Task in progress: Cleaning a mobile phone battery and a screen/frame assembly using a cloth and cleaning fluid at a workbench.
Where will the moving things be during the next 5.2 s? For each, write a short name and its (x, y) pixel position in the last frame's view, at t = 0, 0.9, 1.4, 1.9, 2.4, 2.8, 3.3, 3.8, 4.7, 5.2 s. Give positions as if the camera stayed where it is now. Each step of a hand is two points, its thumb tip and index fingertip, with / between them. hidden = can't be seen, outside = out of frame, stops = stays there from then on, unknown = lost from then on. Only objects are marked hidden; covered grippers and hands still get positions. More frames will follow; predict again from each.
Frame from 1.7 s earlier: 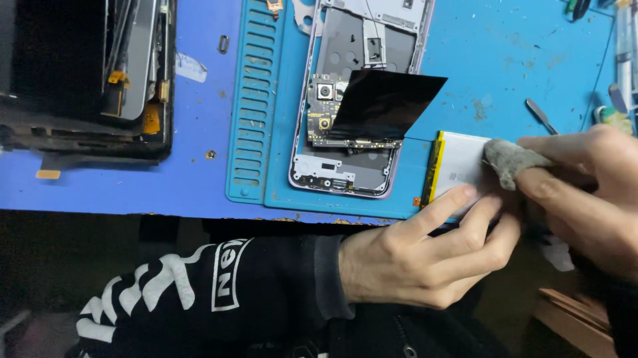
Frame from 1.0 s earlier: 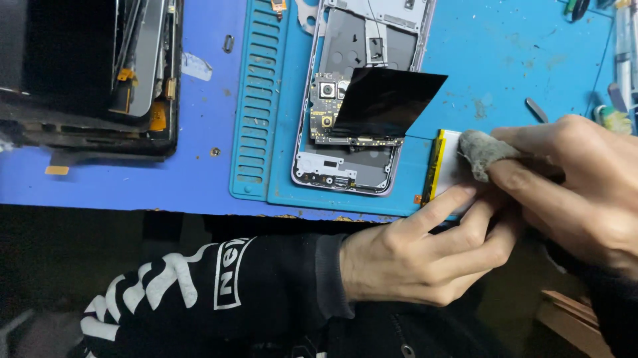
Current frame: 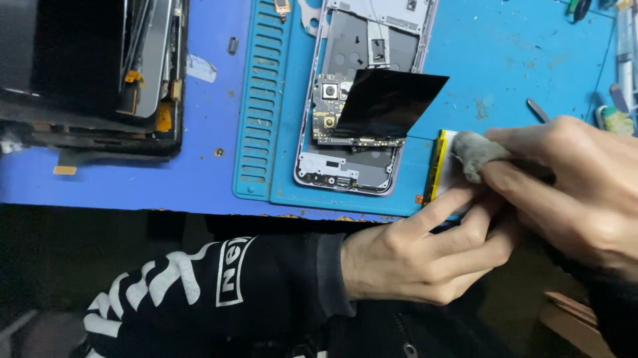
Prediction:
grey cleaning cloth: (482, 155) (479, 154) (473, 148) (464, 151) (482, 159) (475, 155) (471, 154) (480, 162) (493, 165) (495, 166)
left hand: (477, 252)/(501, 223) (479, 254)/(498, 225) (479, 256)/(500, 227) (474, 255)/(496, 224) (474, 258)/(486, 230) (472, 257)/(490, 228) (464, 250)/(486, 224) (471, 250)/(493, 223) (477, 252)/(497, 223) (473, 251)/(498, 222)
right hand: (512, 197)/(493, 160) (506, 199)/(486, 158) (503, 197)/(482, 155) (500, 196)/(483, 159) (516, 211)/(485, 165) (510, 206)/(481, 159) (507, 197)/(482, 160) (507, 196)/(485, 165) (516, 199)/(489, 170) (514, 204)/(495, 168)

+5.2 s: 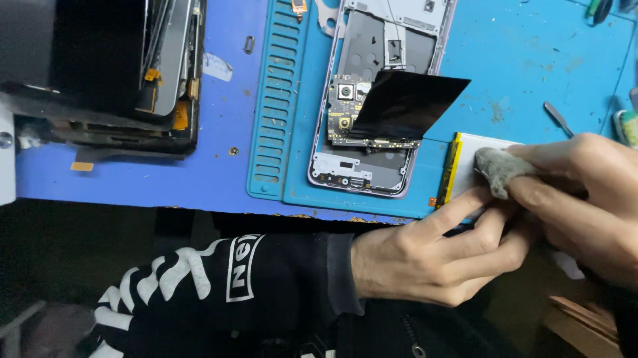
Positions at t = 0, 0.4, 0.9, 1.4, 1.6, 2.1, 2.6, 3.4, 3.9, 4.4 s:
grey cleaning cloth: (506, 169) (487, 153) (483, 154) (488, 148) (520, 153) (535, 163) (517, 161) (495, 146) (501, 140) (527, 151)
left hand: (484, 254)/(510, 226) (481, 256)/(506, 226) (488, 255)/(511, 226) (484, 254)/(512, 227) (488, 254)/(512, 228) (490, 253)/(505, 227) (479, 252)/(497, 229) (475, 256)/(492, 229) (485, 259)/(496, 232) (484, 251)/(496, 225)
right hand: (525, 208)/(507, 171) (520, 195)/(499, 161) (513, 195)/(496, 157) (512, 177)/(494, 153) (525, 182)/(515, 150) (520, 186)/(530, 154) (505, 166)/(499, 146) (490, 151)/(483, 131) (494, 141)/(490, 125) (507, 155)/(503, 139)

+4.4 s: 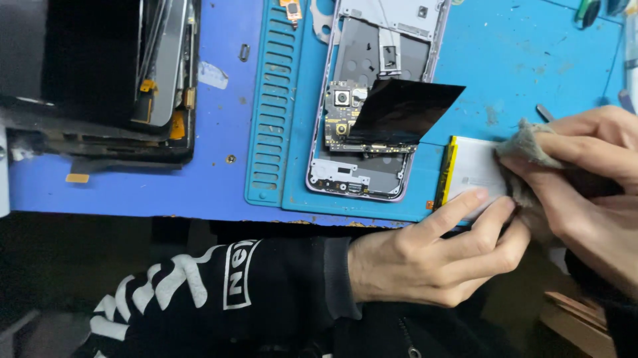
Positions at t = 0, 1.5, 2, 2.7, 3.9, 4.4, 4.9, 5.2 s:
grey cleaning cloth: (530, 152) (471, 141) (478, 139) (511, 165) (477, 159) (528, 157) (510, 179) (504, 175)
left hand: (487, 252)/(499, 226) (480, 256)/(492, 229) (482, 257)/(493, 228) (481, 250)/(497, 221) (482, 254)/(507, 220) (492, 252)/(513, 222) (489, 259)/(509, 227) (484, 257)/(501, 227)
right hand: (511, 155)/(506, 139) (481, 151)/(470, 128) (483, 148)/(471, 128) (529, 187)/(518, 166) (519, 203)/(490, 177) (538, 196)/(514, 172) (544, 229)/(512, 180) (534, 218)/(507, 185)

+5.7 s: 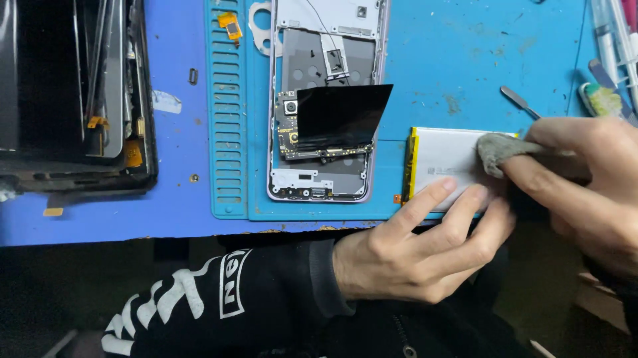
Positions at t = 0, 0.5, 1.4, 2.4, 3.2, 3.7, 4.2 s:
grey cleaning cloth: (507, 152) (481, 141) (489, 150) (480, 146) (488, 139) (487, 120) (499, 102)
left hand: (470, 246)/(487, 213) (475, 245)/(493, 210) (463, 242)/(483, 207) (462, 243)/(477, 209) (482, 232)/(513, 204) (491, 224)/(526, 200) (491, 222)/(530, 194)
right hand: (546, 198)/(505, 157) (515, 183)/(492, 154) (523, 182)/(493, 162) (504, 191)/(476, 150) (527, 176)/(498, 135) (531, 168)/(500, 122) (562, 161)/(537, 118)

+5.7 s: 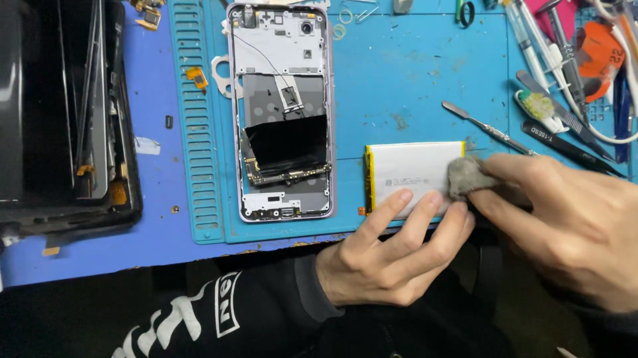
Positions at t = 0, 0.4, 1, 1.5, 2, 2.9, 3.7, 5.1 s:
grey cleaning cloth: (473, 177) (472, 163) (478, 169) (480, 169) (478, 167) (444, 176) (423, 173) (451, 163)
left hand: (444, 242)/(467, 214) (435, 243)/(461, 215) (436, 246)/(457, 219) (436, 248)/(457, 221) (438, 251)/(457, 221) (437, 255)/(454, 227) (429, 268)/(446, 246) (425, 252)/(434, 229)
right hand: (502, 216)/(476, 180) (504, 212)/(472, 177) (509, 197)/(480, 173) (514, 203)/(481, 171) (511, 214)/(477, 174) (496, 223)/(459, 186) (468, 206)/(428, 182) (481, 198)/(447, 173)

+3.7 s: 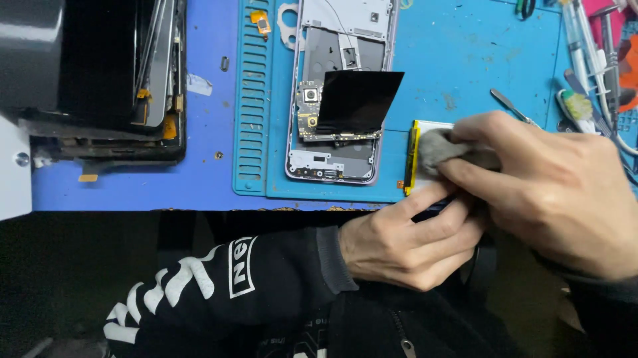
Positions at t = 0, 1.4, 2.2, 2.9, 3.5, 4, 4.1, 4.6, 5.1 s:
grey cleaning cloth: (446, 150) (474, 141) (439, 161) (439, 164) (482, 166) (487, 169) (458, 168) (461, 171) (466, 170)
left hand: (451, 246)/(470, 224) (447, 230)/(457, 208) (417, 230)/(440, 214) (416, 226)/(429, 215) (416, 227)/(431, 210) (416, 231)/(425, 210) (412, 232)/(424, 211) (416, 234)/(431, 214) (417, 235)/(427, 216)
right hand: (489, 186)/(451, 159) (502, 179)/(470, 152) (468, 191)/(440, 170) (486, 195)/(450, 176) (522, 199)/(486, 171) (516, 211)/(481, 178) (517, 210)/(469, 175) (508, 218)/(466, 179) (499, 215)/(467, 183)

